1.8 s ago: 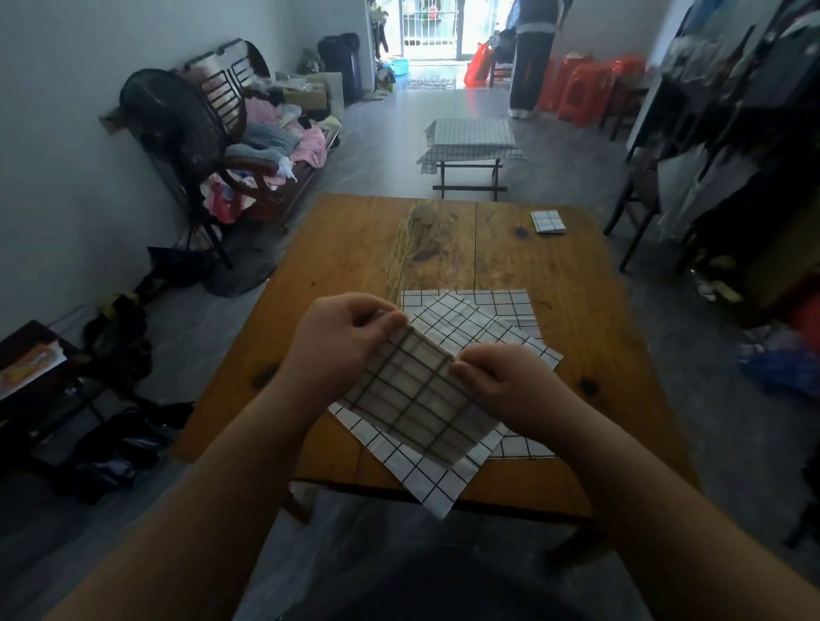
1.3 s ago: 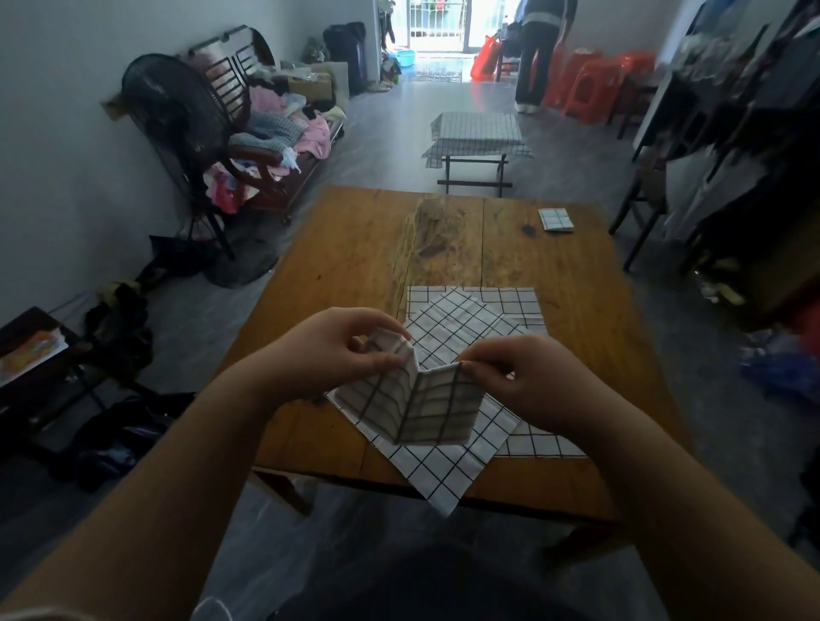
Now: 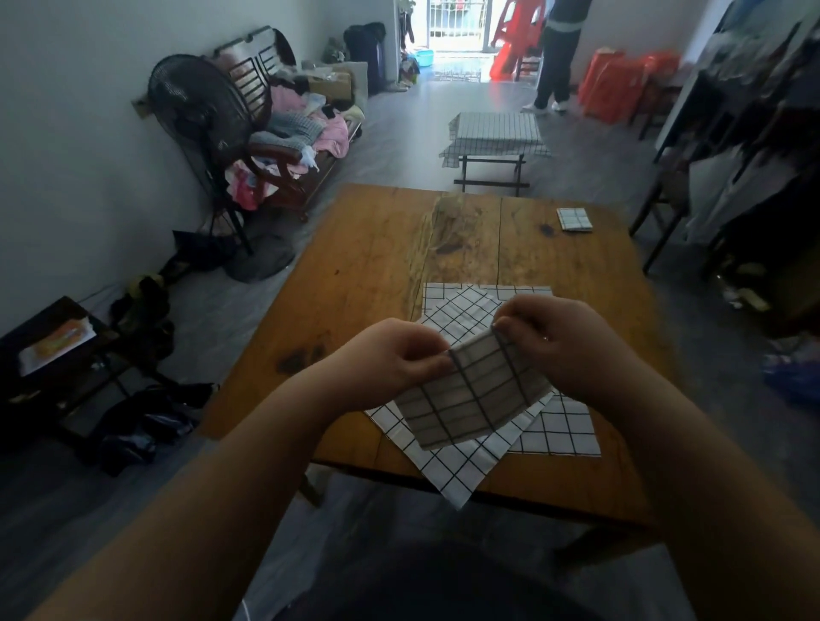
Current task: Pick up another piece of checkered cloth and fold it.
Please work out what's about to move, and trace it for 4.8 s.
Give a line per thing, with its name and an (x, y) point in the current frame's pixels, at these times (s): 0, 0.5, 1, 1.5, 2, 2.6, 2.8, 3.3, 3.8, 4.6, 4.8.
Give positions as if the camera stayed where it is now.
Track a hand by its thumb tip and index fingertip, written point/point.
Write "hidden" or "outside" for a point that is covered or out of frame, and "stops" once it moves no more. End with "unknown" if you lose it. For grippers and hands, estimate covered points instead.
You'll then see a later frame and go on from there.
white checkered cloth: (469, 388) (453, 393) (461, 405) (463, 396) (468, 390) (469, 392) (467, 390) (460, 385) (459, 417) (463, 433) (463, 446)
left hand: (451, 361)/(454, 368) (452, 339)/(449, 336) (468, 350)/(469, 348) (471, 337)/(471, 324) (453, 345)/(465, 340) (441, 345)/(453, 341) (440, 341)/(449, 338) (427, 338)/(435, 336) (473, 346)/(472, 352) (459, 387)/(464, 388) (483, 403)/(473, 407)
right hand: (499, 321)/(491, 327) (464, 369)/(457, 336) (471, 357)/(459, 354) (473, 347)/(455, 348) (482, 339)/(471, 358) (482, 335)/(469, 355) (481, 334)/(467, 355) (479, 345)/(463, 359) (473, 370)/(465, 394) (490, 399)/(494, 418) (481, 396)/(481, 414)

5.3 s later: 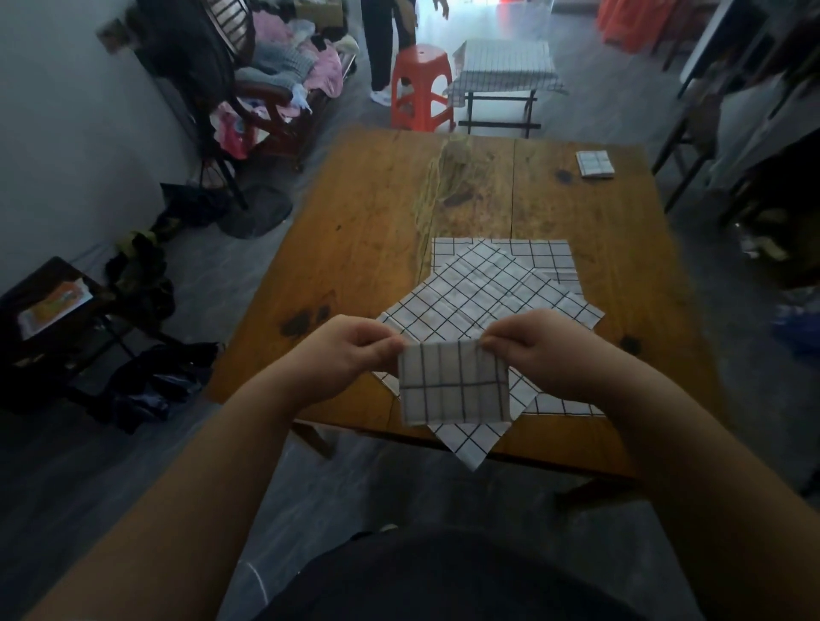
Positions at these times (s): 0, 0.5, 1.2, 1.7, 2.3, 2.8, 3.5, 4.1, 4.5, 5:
white checkered cloth: (454, 382) (373, 321) (583, 488) hidden hidden hidden outside outside outside outside
left hand: (403, 342)/(416, 351) (371, 329)/(385, 328) (566, 440)/(576, 435) outside unknown
right hand: (481, 341)/(487, 364) (435, 343)/(416, 343) (623, 507)/(616, 493) outside unknown

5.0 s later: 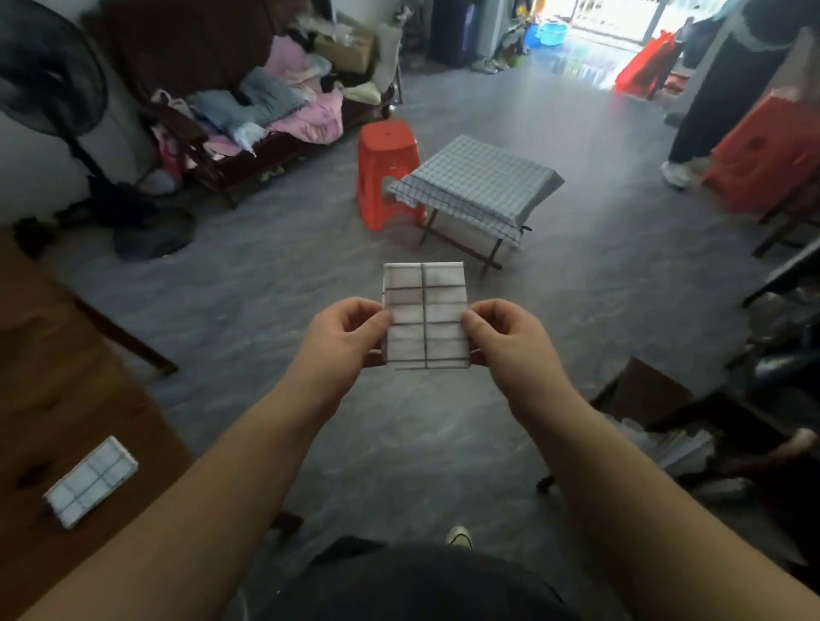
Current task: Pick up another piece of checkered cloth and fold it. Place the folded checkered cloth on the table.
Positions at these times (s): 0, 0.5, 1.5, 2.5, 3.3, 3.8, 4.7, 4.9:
white checkered cloth: (425, 315) (277, 240) (58, 413) (20, 414) (57, 446) stops
left hand: (387, 313)/(390, 322) (230, 230)/(236, 232) (3, 406)/(10, 411) (23, 450)/outside outside unknown
right hand: (462, 315)/(459, 323) (289, 216)/(289, 219) (6, 368)/outside (5, 421)/outside outside unknown

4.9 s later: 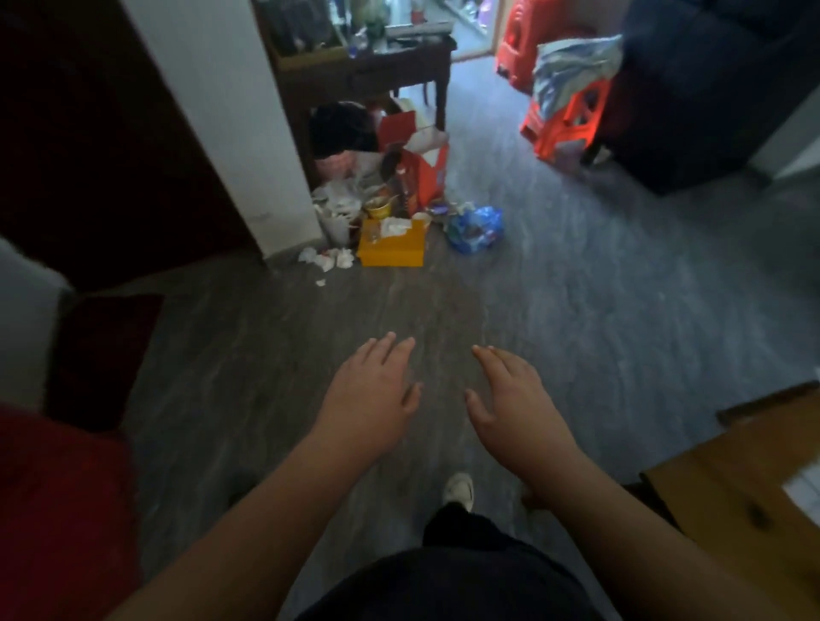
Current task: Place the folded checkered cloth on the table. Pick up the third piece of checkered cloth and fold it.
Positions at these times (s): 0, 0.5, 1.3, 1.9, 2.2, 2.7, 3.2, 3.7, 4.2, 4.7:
white checkered cloth: (807, 493) (807, 493) (807, 493) (807, 493) (807, 493) outside outside outside outside outside
left hand: (420, 381)/(407, 333) (555, 202)/(554, 170) (819, 191)/outside outside outside outside outside outside outside outside
right hand: (466, 388)/(478, 343) (608, 222)/(625, 201) outside outside outside outside (818, 367)/outside outside outside outside

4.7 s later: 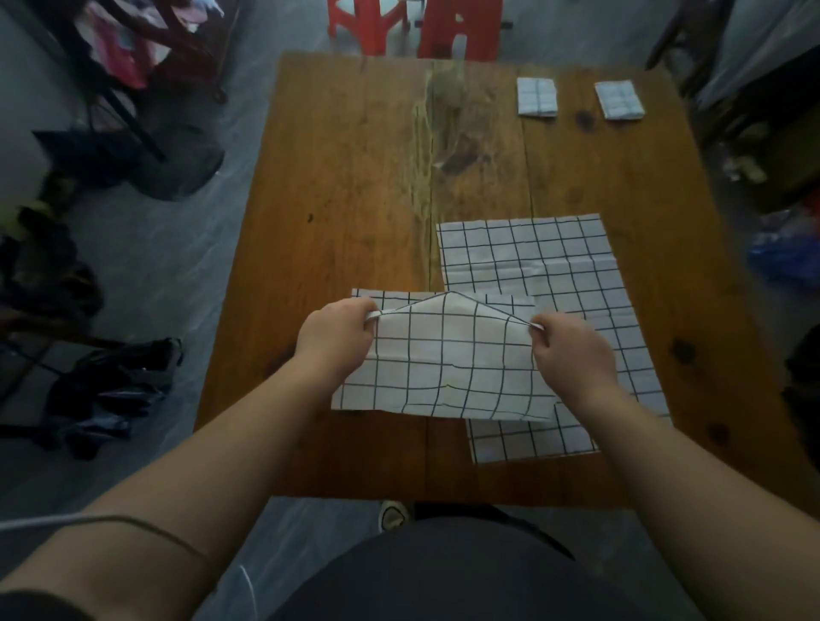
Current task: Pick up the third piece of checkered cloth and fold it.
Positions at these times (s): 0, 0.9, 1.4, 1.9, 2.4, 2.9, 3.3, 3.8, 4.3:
white checkered cloth: (448, 359) (445, 345) (448, 345) (444, 345) (443, 346) (442, 342) (441, 352) (429, 453) (448, 476)
left hand: (372, 314)/(377, 317) (356, 367)/(347, 333) (351, 392)/(352, 390) (346, 407)/(352, 388) (425, 412)/(430, 398) (427, 410)/(430, 388) (421, 403)/(429, 388) (414, 510)/(413, 486) (423, 511)/(432, 492)
right hand: (536, 325)/(532, 334) (493, 397)/(490, 368) (471, 433)/(466, 396) (470, 427)/(465, 402) (461, 412)/(455, 405) (462, 402)/(460, 401) (467, 400)/(463, 393) (418, 509)/(412, 490) (527, 520)/(526, 522)

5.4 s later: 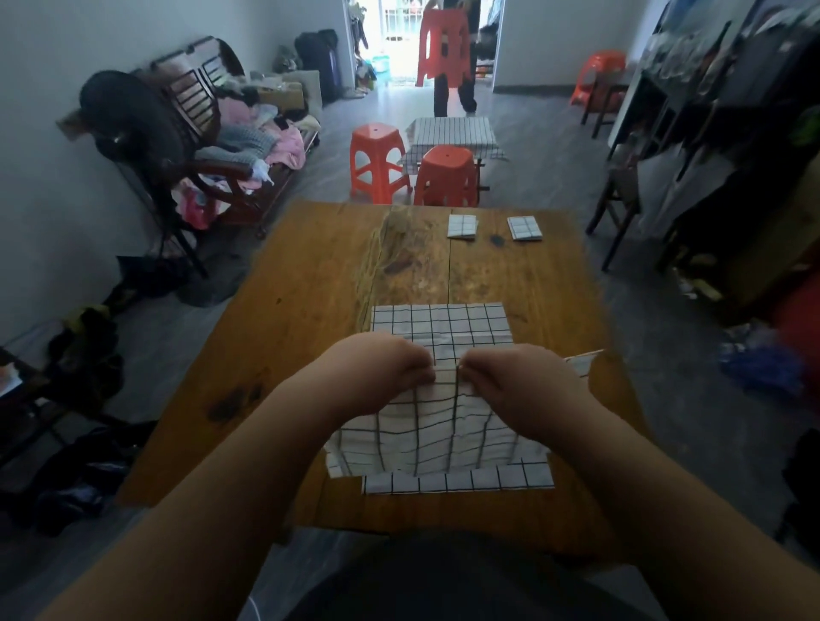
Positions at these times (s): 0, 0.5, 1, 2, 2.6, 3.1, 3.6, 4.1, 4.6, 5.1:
white checkered cloth: (442, 423) (397, 395) (387, 360) (422, 463) (429, 417) (392, 421) (383, 408) (379, 410) (377, 382) (325, 415)
left hand: (433, 370)/(424, 379) (318, 345)/(324, 350) (312, 374)/(328, 368) (420, 402)/(410, 415) (376, 393)/(373, 411) (321, 392)/(341, 399) (290, 397)/(313, 399) (373, 368)/(376, 389) (309, 366)/(325, 369) (303, 360)/(315, 364)
right hand: (460, 366)/(465, 384) (427, 348)/(424, 351) (412, 318)/(407, 321) (478, 367)/(460, 359) (488, 339)/(471, 351) (467, 343)/(455, 353) (459, 331)/(442, 338) (424, 331)/(408, 341) (451, 317)/(437, 324) (347, 383)/(343, 390)

